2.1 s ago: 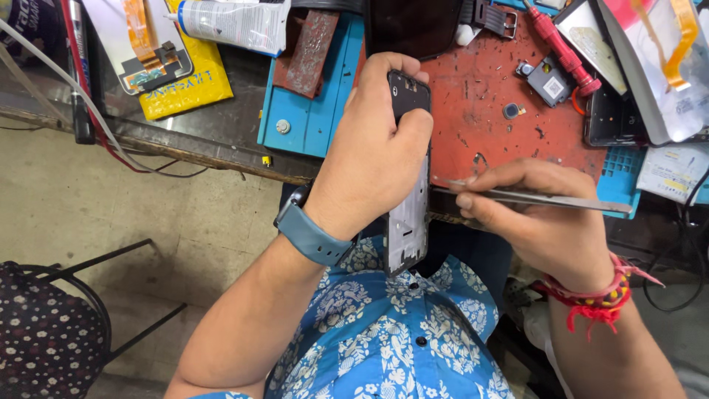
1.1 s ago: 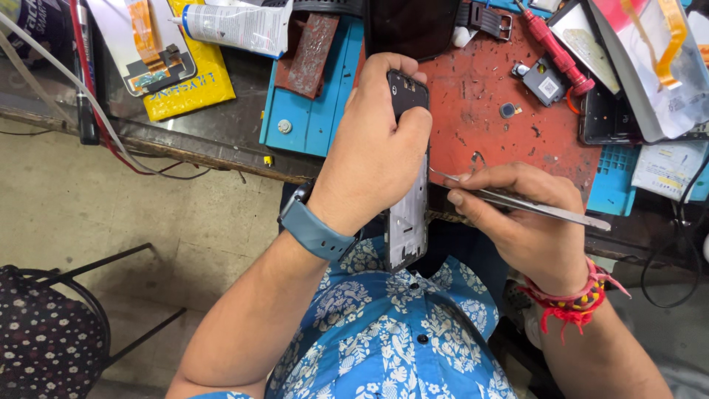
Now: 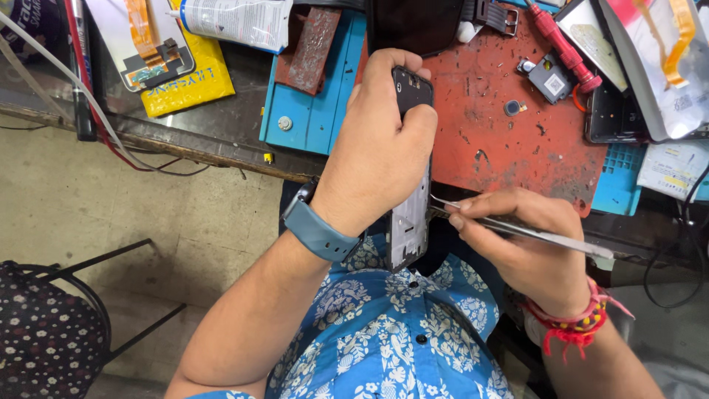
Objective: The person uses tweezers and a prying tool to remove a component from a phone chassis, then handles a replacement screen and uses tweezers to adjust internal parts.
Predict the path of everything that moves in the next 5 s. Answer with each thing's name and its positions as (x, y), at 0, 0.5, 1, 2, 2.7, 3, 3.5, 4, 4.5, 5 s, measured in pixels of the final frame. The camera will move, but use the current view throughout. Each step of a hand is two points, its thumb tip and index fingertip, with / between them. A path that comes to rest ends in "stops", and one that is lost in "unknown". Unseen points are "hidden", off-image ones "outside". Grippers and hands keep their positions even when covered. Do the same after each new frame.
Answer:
black and silver phone chassis: (415, 195) (413, 187) (413, 181) (419, 191) (422, 199) stops
curved metal tweezers: (521, 232) (513, 241) (484, 267) (496, 291) (481, 288) (478, 290) (478, 287) (481, 266) (484, 257) (497, 294)
right hand: (460, 222)/(468, 210) (456, 228)/(464, 217) (442, 232)/(457, 225) (450, 256)/(462, 252) (439, 243)/(453, 244) (439, 244)/(452, 244) (440, 242)/(453, 241) (442, 227)/(454, 226) (442, 218)/(457, 217) (451, 255)/(466, 254)

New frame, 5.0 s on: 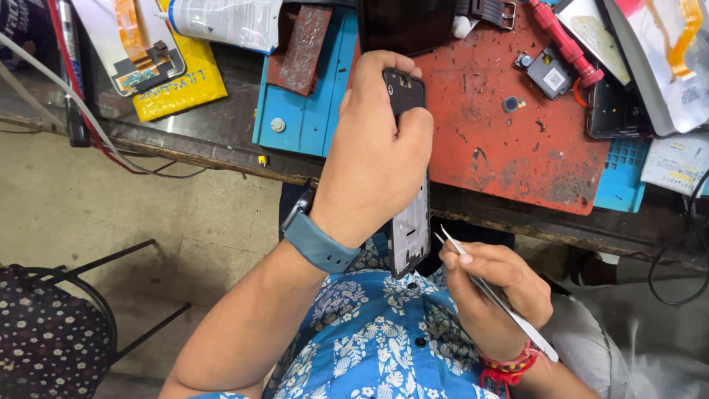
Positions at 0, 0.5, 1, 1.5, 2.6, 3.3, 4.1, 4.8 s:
curved metal tweezers: (495, 297) (494, 306) (487, 309) (485, 285) (486, 266) (616, 288) (474, 224) (476, 185)
right hand: (448, 257)/(463, 256) (447, 263)/(461, 264) (438, 263)/(453, 268) (441, 245)/(454, 245) (440, 221)/(456, 222) (568, 230)/(521, 242) (446, 220)/(442, 186) (458, 191)/(465, 180)

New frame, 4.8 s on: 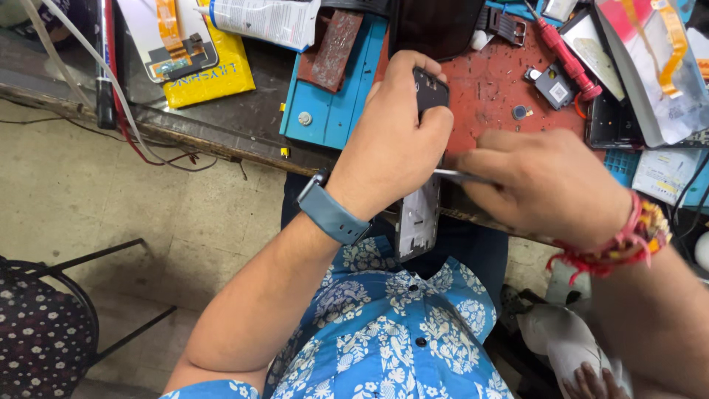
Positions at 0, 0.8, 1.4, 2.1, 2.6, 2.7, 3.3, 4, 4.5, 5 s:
curved metal tweezers: (485, 181) (471, 192) (455, 209) (449, 228) (449, 237) (452, 205) (451, 216) (452, 241) (598, 153) (485, 218)
right hand: (468, 186)/(475, 176) (469, 205)/(445, 193) (462, 213)/(436, 199) (462, 228)/(425, 217) (460, 234)/(424, 223) (465, 214)/(430, 200) (465, 217)/(432, 202) (462, 242)/(429, 226) (559, 176)/(543, 181) (466, 228)/(450, 179)

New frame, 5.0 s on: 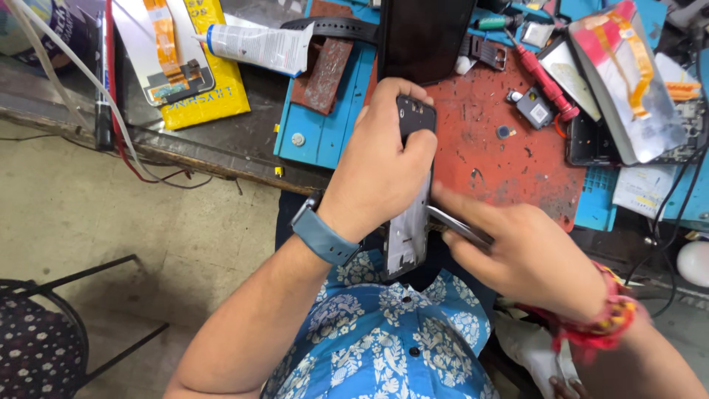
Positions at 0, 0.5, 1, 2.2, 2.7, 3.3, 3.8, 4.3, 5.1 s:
black and silver phone chassis: (414, 205) (415, 213) (418, 218) (416, 223) stops
curved metal tweezers: (474, 235) (596, 215) (495, 255) (483, 258) (470, 256) (481, 297) (467, 300) (455, 288) (462, 297)
right hand: (456, 245)/(440, 197) (614, 215)/(560, 201) (453, 229)/(472, 234) (445, 223)/(462, 237) (437, 219)/(454, 230) (444, 262)/(461, 272) (433, 264)/(450, 276) (429, 248)/(441, 261) (432, 255)/(444, 272)

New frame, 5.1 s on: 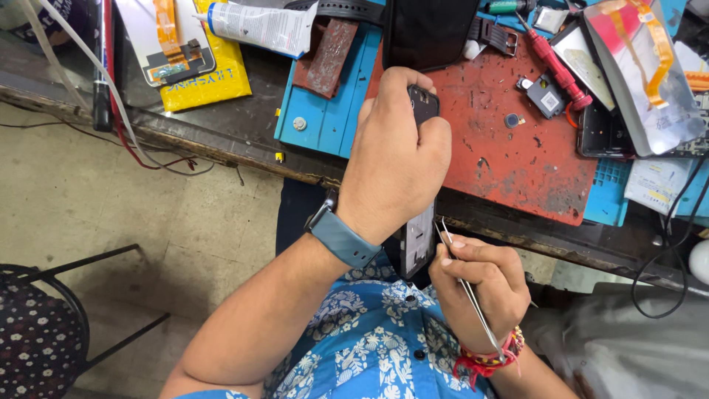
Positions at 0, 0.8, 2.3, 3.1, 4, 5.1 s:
black and silver phone chassis: (422, 216) (427, 211) (434, 191) (433, 205) (436, 204) (425, 203)
curved metal tweezers: (469, 288) (475, 290) (482, 281) (486, 286) (483, 291) (468, 236)
right hand: (438, 245)/(450, 262) (442, 247)/(460, 258) (446, 250)/(469, 258) (450, 247)/(470, 263) (447, 246)/(467, 263) (451, 233)/(442, 210)

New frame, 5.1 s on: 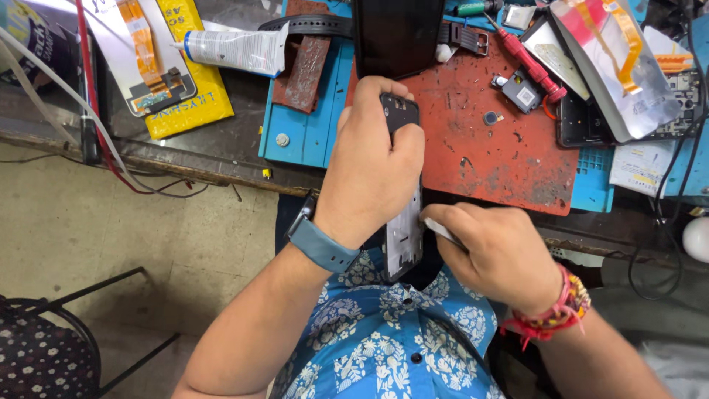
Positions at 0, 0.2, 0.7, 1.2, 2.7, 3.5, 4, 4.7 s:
curved metal tweezers: (454, 238) (449, 247) (449, 244) (446, 241) (477, 203) (461, 259) (442, 271) (436, 288)
left hand: (406, 125)/(401, 93) (406, 124)/(402, 89) (407, 124)/(402, 90) (408, 120)/(399, 90) (432, 118)/(418, 92) (413, 128)/(407, 94) (402, 130)/(398, 98) (407, 135)/(403, 104)
right hand: (438, 236)/(427, 214) (437, 252)/(419, 227) (432, 238)/(419, 223) (428, 240)/(419, 225) (452, 210)/(450, 215) (429, 267)/(431, 257) (400, 277)/(409, 271) (401, 285)/(409, 272)

